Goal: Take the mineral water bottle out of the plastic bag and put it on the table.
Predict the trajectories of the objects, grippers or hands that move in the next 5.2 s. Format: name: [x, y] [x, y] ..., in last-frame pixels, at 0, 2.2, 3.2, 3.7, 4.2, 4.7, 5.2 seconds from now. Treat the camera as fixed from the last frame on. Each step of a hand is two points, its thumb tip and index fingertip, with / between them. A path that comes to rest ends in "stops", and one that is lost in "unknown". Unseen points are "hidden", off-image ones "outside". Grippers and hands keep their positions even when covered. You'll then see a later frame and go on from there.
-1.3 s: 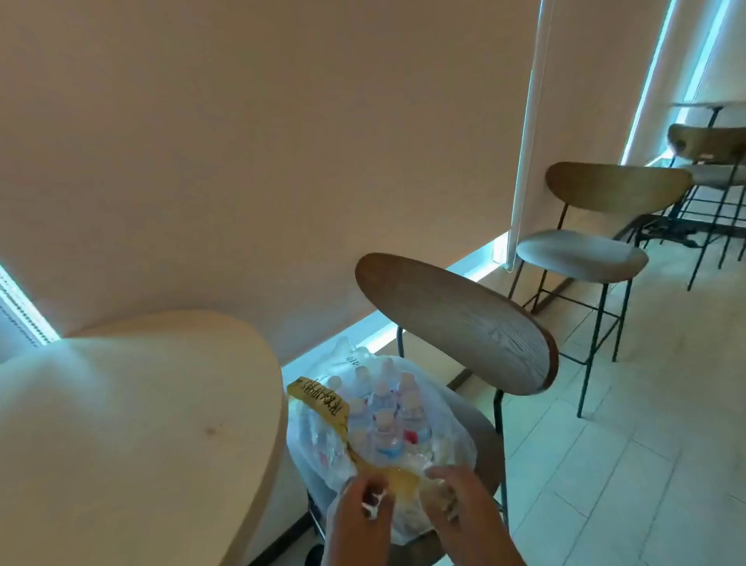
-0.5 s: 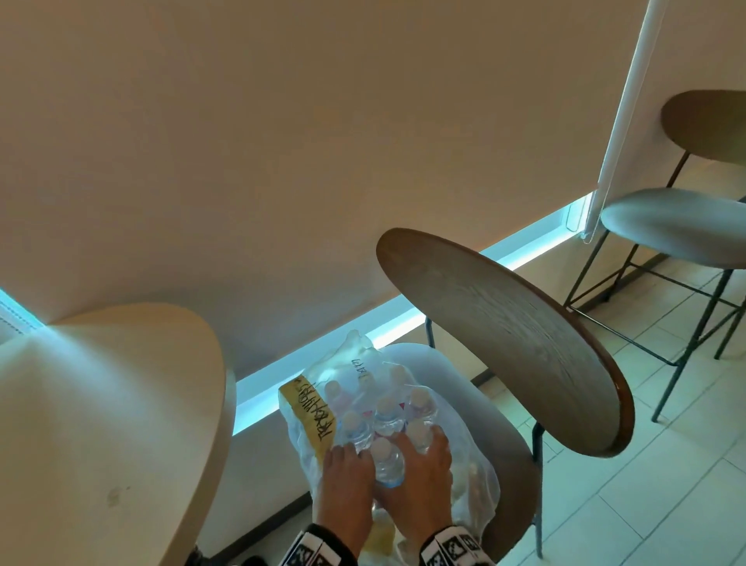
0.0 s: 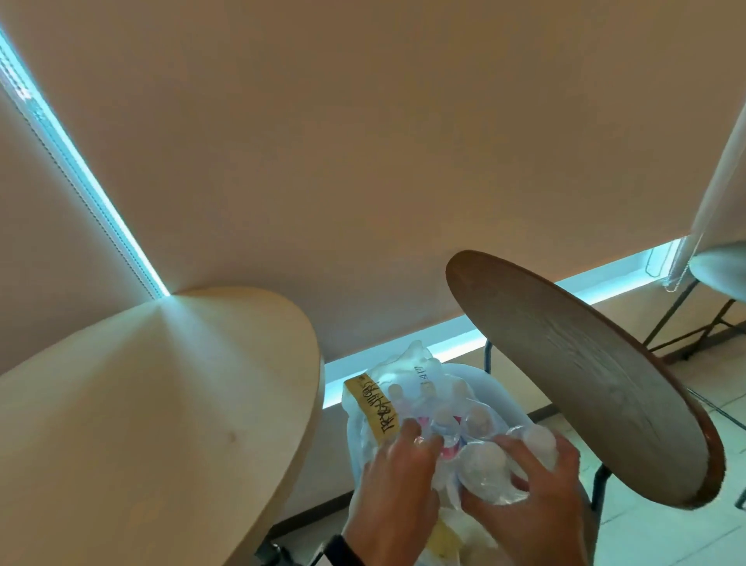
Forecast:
water bottle with pink-over-blue label: [492, 478] outside stops
water bottle with blue-over-pink label: [532, 457] outside stops
water bottle with blue-over-pink label: hidden hidden [447, 441] [415, 433] outside outside outside
water bottle with pink-over-blue label: hidden hidden [486, 442] [453, 400] outside outside outside
left hand: [431, 471]/[447, 426] outside [457, 459]/[447, 419] [442, 445]/[406, 380] outside outside outside
right hand: [446, 525]/[480, 461] [387, 504]/[401, 489] [464, 455]/[482, 424] [430, 437]/[453, 352] outside outside outside

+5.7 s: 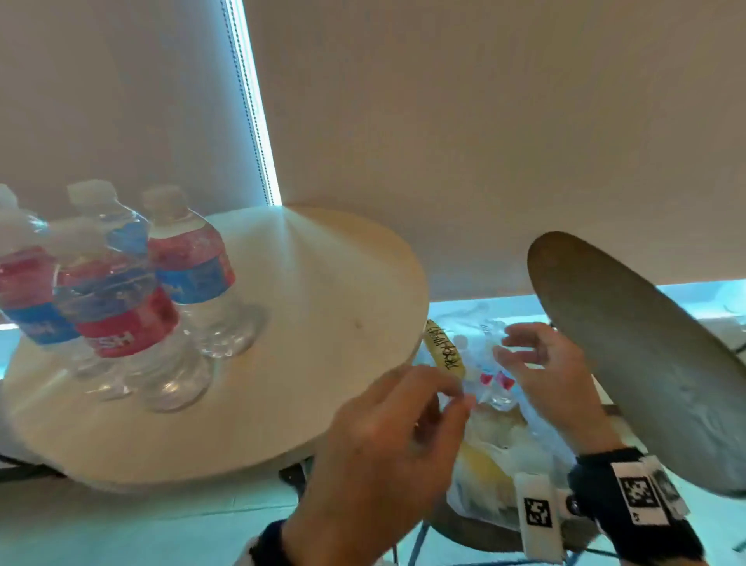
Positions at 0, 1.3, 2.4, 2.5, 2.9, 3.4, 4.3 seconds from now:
water bottle with blue-over-pink label: hidden [451, 389] [372, 303] [313, 291] [249, 304] [218, 314] [218, 314]
water bottle with blue-over-pink label: hidden [518, 369] [475, 245] [405, 235] [287, 258] [296, 230] [296, 230]
left hand: [473, 401]/[468, 397] [490, 386]/[446, 364] [419, 264]/[411, 236] [344, 263]/[329, 219] [249, 284]/[207, 238] [338, 328]/[277, 251] [473, 405]/[440, 398]
right hand: [494, 349]/[502, 333] [495, 374]/[521, 366] [462, 264]/[470, 187] [392, 244]/[397, 173] [267, 253]/[277, 195] [383, 262]/[394, 220] [477, 384]/[481, 381]

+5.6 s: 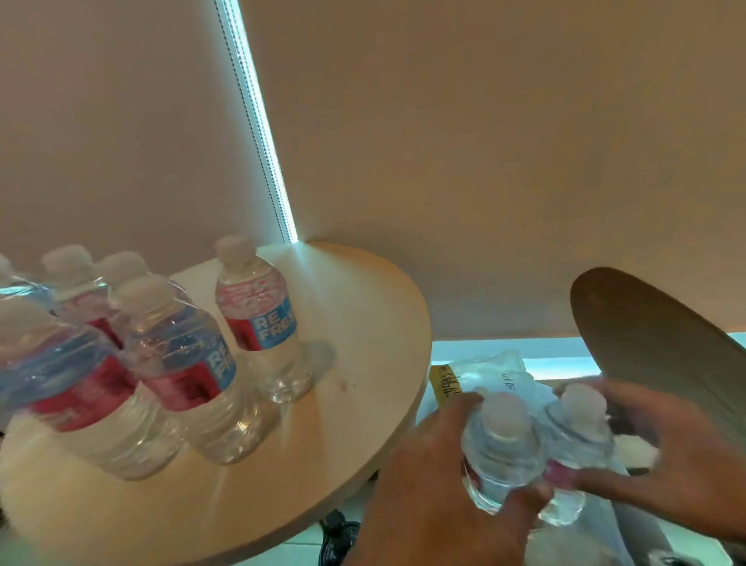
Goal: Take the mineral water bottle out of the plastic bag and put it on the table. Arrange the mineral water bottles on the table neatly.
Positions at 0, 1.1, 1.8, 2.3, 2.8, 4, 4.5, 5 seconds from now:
water bottle with blue-over-pink label: [504, 455] [301, 344] [260, 372] stops
water bottle with blue-over-pink label: [574, 449] [345, 304] [347, 285] stops
left hand: [554, 478]/[520, 401] [346, 338]/[250, 285] [537, 480]/[551, 479] [473, 440]/[457, 433] [487, 430]/[466, 425] unknown
right hand: [563, 511]/[544, 405] [326, 303]/[327, 243] [521, 509]/[503, 491] [478, 428]/[492, 390] [490, 427]/[490, 441] unknown

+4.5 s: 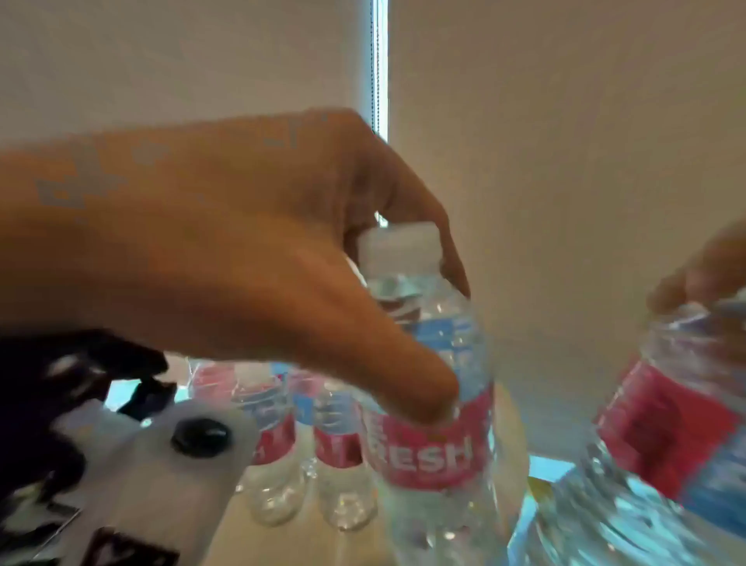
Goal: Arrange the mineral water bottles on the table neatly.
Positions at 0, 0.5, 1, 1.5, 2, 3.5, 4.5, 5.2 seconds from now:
water bottle with blue-over-pink label: [387, 368] [387, 368] [387, 368] [387, 368] [387, 368] [387, 368] [377, 293] [381, 297]
water bottle with blue-over-pink label: [469, 383] [469, 383] [469, 383] [469, 383] [469, 383] [469, 383] [412, 294] [411, 300]
water bottle with blue-over-pink label: hidden hidden [296, 276] [311, 296] [316, 295] hidden [322, 294] [322, 294]
water bottle with pink-over-blue label: hidden hidden [340, 283] [352, 300] stops

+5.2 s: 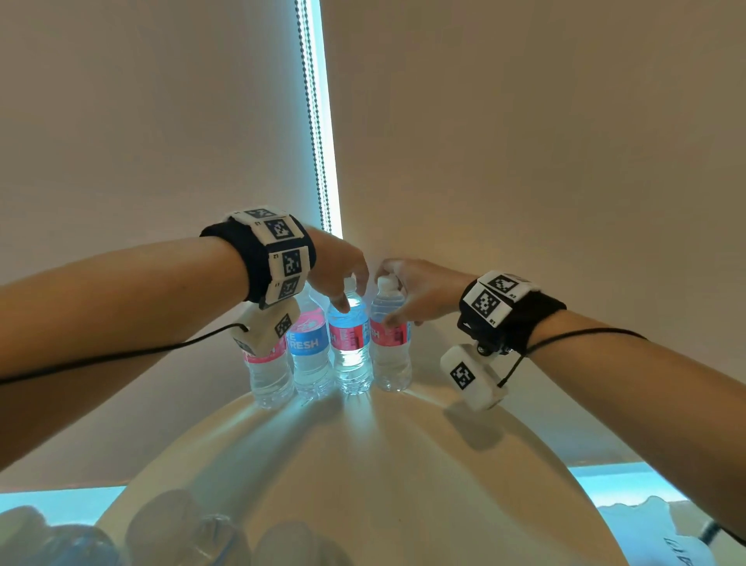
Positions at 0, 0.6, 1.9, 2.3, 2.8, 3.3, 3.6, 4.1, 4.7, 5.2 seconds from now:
water bottle with blue-over-pink label: [52, 545] [52, 545] [186, 450] [238, 380] [246, 378] [235, 387] stops
water bottle with pink-over-blue label: outside outside outside outside outside outside outside outside [339, 397] [349, 362]
water bottle with blue-over-pink label: [186, 537] [186, 537] [256, 430] [284, 373] [288, 373] stops
water bottle with pink-over-blue label: [297, 546] [297, 546] [297, 546] [297, 546] [297, 546] [297, 546] [297, 546] outside [402, 384] [394, 359]
water bottle with blue-over-pink label: [350, 335] [295, 362] stops
water bottle with blue-over-pink label: [390, 331] [352, 351] stops
left hand: [351, 306]/[363, 288] [310, 274]/[332, 233] [184, 389]/[207, 370] [245, 324]/[259, 314] [252, 330]/[265, 317] [230, 339]/[245, 305] [54, 563]/[157, 489] outside [338, 340]/[357, 322] [356, 317]/[369, 306]
right hand: [384, 323]/[379, 287] [378, 276]/[372, 221] [247, 371]/[226, 361] [279, 326]/[264, 321] [288, 327]/[270, 324] [297, 314]/[282, 291] [296, 507]/[242, 438] outside/[238, 560] [399, 320]/[376, 310] [396, 307]/[383, 301]

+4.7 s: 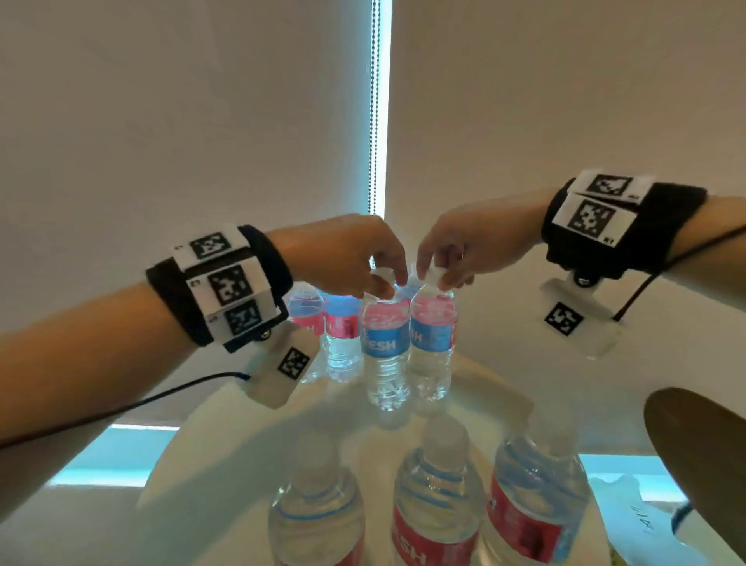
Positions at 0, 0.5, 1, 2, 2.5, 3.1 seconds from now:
water bottle with blue-over-pink label: [317, 513] [317, 513] [317, 513] [317, 513] [311, 506] [299, 338]
water bottle with pink-over-blue label: [432, 335] [421, 326] stops
water bottle with blue-over-pink label: [439, 504] [439, 504] [439, 504] [439, 504] [425, 493] [362, 332]
left hand: [395, 292]/[407, 282] [396, 288]/[406, 282] [395, 288]/[404, 277] outside/[386, 404] [340, 550]/[357, 429] [311, 338]/[314, 288]
right hand: [437, 285]/[419, 278] [428, 284]/[416, 280] [425, 289]/[410, 277] outside/[369, 474] [444, 539]/[390, 457] [358, 328]/[344, 282]

